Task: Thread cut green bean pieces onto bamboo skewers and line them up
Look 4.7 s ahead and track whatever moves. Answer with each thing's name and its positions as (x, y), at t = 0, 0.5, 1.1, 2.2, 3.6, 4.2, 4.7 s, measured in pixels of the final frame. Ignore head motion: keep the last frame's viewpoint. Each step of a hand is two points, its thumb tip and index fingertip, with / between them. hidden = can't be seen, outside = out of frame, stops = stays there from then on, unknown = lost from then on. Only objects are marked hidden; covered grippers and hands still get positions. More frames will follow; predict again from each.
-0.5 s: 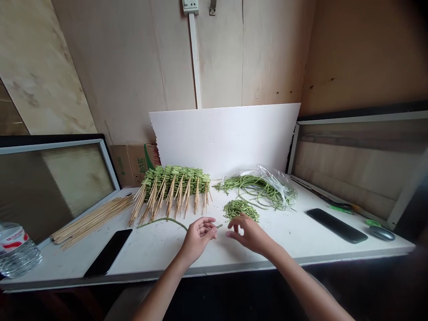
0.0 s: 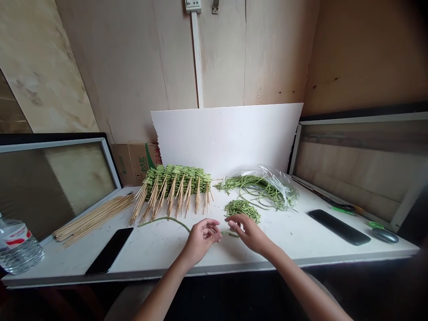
long green bean: (177, 220) (177, 227) (179, 234) (175, 235) (175, 239) stops
left hand: (224, 233)/(220, 225) (221, 233)/(222, 235) (223, 238)/(224, 247) (218, 224)/(223, 224) (218, 233)/(222, 240) (217, 227)/(222, 221) (218, 228)/(220, 228)
right hand: (229, 226)/(226, 225) (223, 233)/(224, 233) (222, 234)/(223, 238) (231, 226)/(231, 229) (220, 232)/(221, 239) (230, 223)/(230, 224) (225, 225)/(223, 226)

